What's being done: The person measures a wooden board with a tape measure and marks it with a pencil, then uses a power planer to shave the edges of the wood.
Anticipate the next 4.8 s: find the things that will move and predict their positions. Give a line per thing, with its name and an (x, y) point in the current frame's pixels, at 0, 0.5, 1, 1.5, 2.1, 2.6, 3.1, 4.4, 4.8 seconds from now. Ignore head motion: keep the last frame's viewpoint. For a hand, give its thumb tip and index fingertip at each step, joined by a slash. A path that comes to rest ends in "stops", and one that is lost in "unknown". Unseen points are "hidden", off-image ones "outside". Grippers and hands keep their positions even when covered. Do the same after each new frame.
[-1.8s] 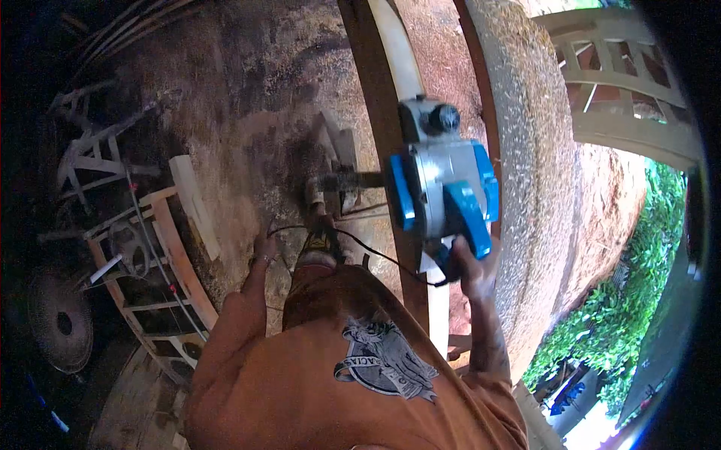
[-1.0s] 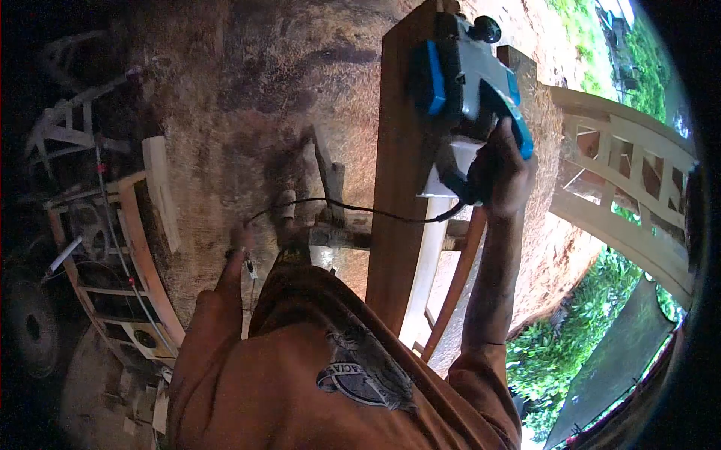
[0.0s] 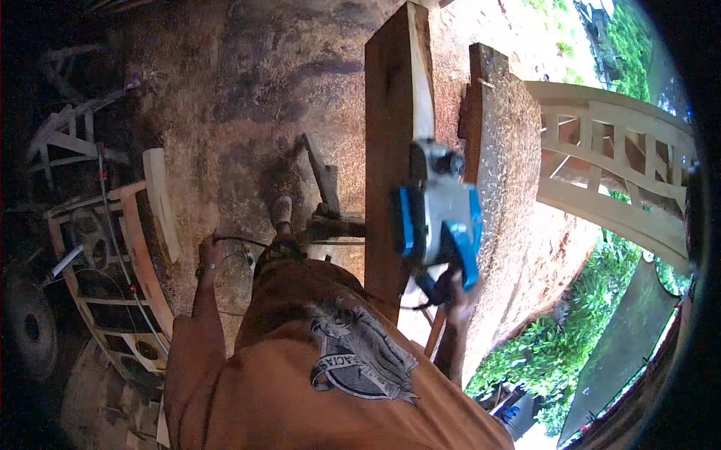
blue and silver power planer: (437, 216) (440, 192) (420, 46) (439, 28) (446, 244) (429, 109) (424, 17) (447, 181) (442, 68)
black power cord: (242, 240) (343, 243) (350, 184) (362, 152) (334, 252) (362, 234) (362, 162) (329, 246) (342, 193)
left hand: (221, 239)/(216, 235) (251, 235)/(245, 237) (255, 216)/(249, 211) (253, 222)/(247, 219) (268, 232)/(261, 227) (257, 223)/(252, 225) (255, 216)/(250, 215) (252, 234)/(251, 237) (255, 217)/(254, 220)
right hand: (455, 270)/(451, 268) (456, 233)/(448, 245) (465, 55)/(457, 72) (458, 16)/(463, 5) (457, 310)/(462, 297) (470, 143)/(461, 160) outside/(448, 19) (456, 221)/(454, 235) (468, 78)/(464, 99)

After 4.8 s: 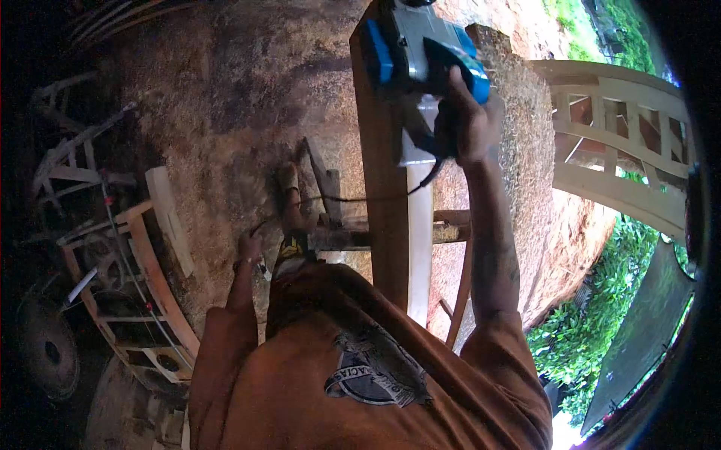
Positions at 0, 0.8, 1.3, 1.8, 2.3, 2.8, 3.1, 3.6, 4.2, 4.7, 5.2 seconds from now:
blue and silver power planer: (422, 58) (441, 200) (441, 258) (436, 68) outside (444, 331) (373, 436) (285, 448) (283, 444) outside (369, 439)
black power cord: (344, 199) (262, 228) (343, 255) (335, 198) (316, 135) (324, 319) (281, 343) (319, 355) (314, 391) (312, 409) (337, 424)
left hand: (257, 232)/(256, 235) (238, 235)/(237, 240) (262, 241)/(257, 239) (255, 230)/(249, 234) (243, 214)/(241, 225) (241, 229)/(235, 231) (291, 269)/(288, 260) (356, 347)/(356, 338) (337, 390)/(338, 382) (322, 401)/(320, 394) (334, 420)/(330, 416)
right hand: (455, 66)/(453, 92) (458, 252)/(451, 249) (447, 312)/(444, 309) (455, 86)/(451, 107) outside (422, 380)/(430, 366) (351, 447)/(354, 443) outside/(275, 447) outside/(277, 448) outside (368, 443)/(366, 440)

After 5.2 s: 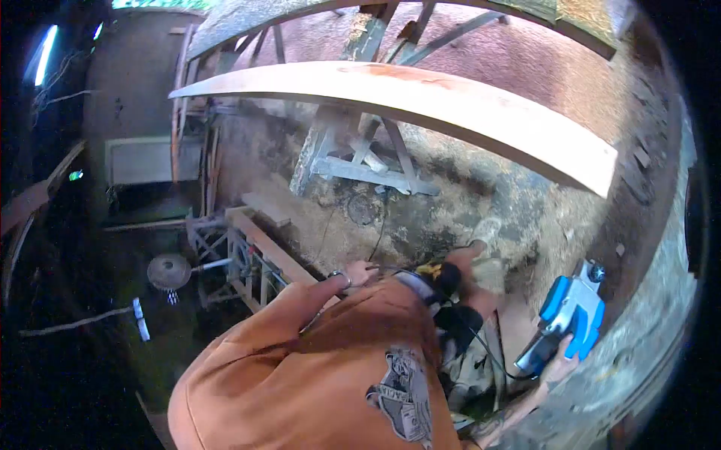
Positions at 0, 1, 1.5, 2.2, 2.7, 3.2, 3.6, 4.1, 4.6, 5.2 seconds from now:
blue and silver power planer: (570, 315) (576, 256) (595, 260) (683, 225) (662, 207) (664, 206) (688, 245) hidden hidden hidden
black power cord: (456, 309) (505, 280) (517, 288) (577, 318) (592, 275) (549, 279) (570, 263) (594, 285) (583, 269) (619, 294)
left hand: (377, 270)/(376, 269) (460, 291)/(456, 287) (461, 296)/(455, 291) (446, 307)/(452, 305) (500, 354)/(499, 351) (504, 327)/(502, 322) (510, 336)/(515, 334) (544, 369)/(546, 362) (525, 364)/(523, 356) (582, 395)/(582, 390)
right hand: (571, 335)/(573, 328) (580, 258)/(578, 268) (600, 271)/(596, 278) unknown

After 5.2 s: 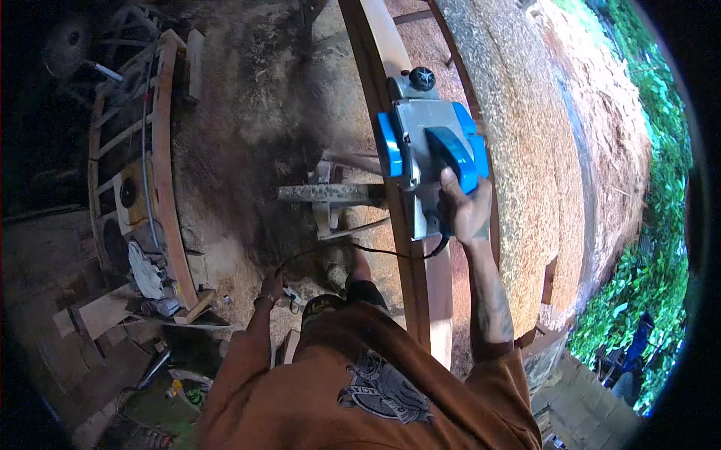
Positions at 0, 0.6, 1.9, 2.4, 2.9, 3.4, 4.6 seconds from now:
blue and silver power planer: (429, 144) (445, 172) (518, 432) outside (442, 430) (433, 427) (435, 431)
black power cord: (355, 245) (367, 269) (435, 428) outside (390, 420) (381, 419) (369, 430)
left hand: (283, 272)/(282, 276) (312, 328)/(317, 330) (313, 384)/(308, 379) (365, 402)/(365, 393) (367, 424)/(361, 420) (360, 423)/(351, 419) (328, 419)/(323, 416)
right hand: (442, 172)/(445, 176) (460, 180)/(456, 190) outside/(523, 447) outside (440, 439)/(440, 437) (433, 433)/(431, 431) (433, 435)/(434, 434)

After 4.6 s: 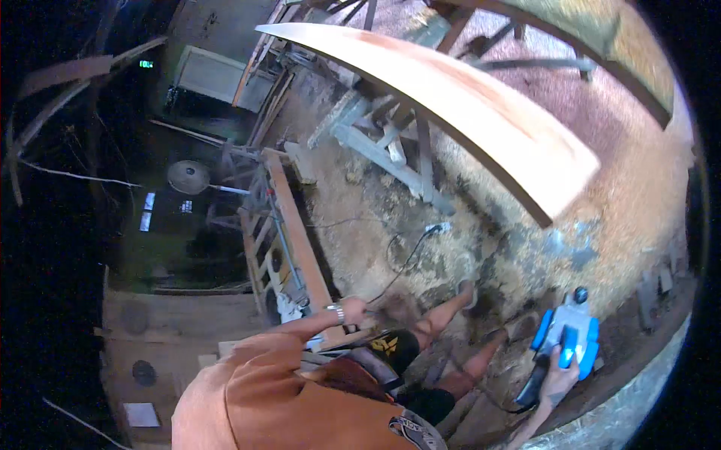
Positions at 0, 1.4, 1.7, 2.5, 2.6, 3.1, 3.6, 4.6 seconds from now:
blue and silver power planer: (566, 337) (216, 94) (218, 70) (237, 28) (241, 26) (247, 25) (245, 25) (237, 28)
black power cord: (456, 362) (305, 178) (308, 135) (292, 77) (294, 77) (285, 77) (294, 58) (293, 54)
left hand: (366, 317)/(363, 315) (263, 229)/(264, 235) (269, 184)/(270, 188) (261, 111)/(261, 113) (263, 108)/(265, 111) (269, 90)/(271, 93) (268, 85)/(271, 87) (268, 83)/(270, 84)
right hand: (560, 348)/(568, 350) (209, 97)/(221, 90) (213, 69)/(221, 67) (232, 27)/(239, 26) (235, 27)/(242, 25) (238, 27)/(245, 25) (238, 27)/(244, 25) (232, 25)/(236, 23)

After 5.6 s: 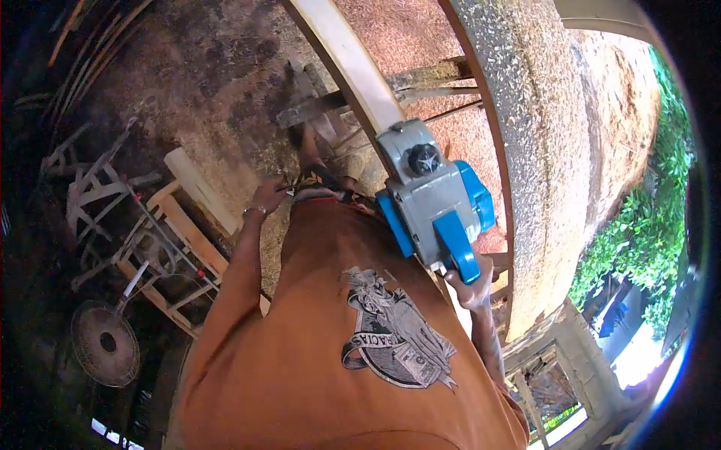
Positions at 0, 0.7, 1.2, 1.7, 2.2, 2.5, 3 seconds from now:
blue and silver power planer: (434, 205) (333, 25) outside outside hidden (321, 3) (423, 368)
black power cord: (338, 197) (309, 142) (330, 136) (332, 113) (275, 72) (304, 143) (331, 293)
left hand: (285, 190)/(280, 186) (250, 170)/(252, 168) (242, 157)/(242, 159) (245, 147)/(243, 157) (228, 141)/(233, 151) (220, 161)/(227, 159) (301, 205)/(302, 201)
right hand: (444, 275)/(451, 256) (348, 83)/(363, 72) outside outside unknown

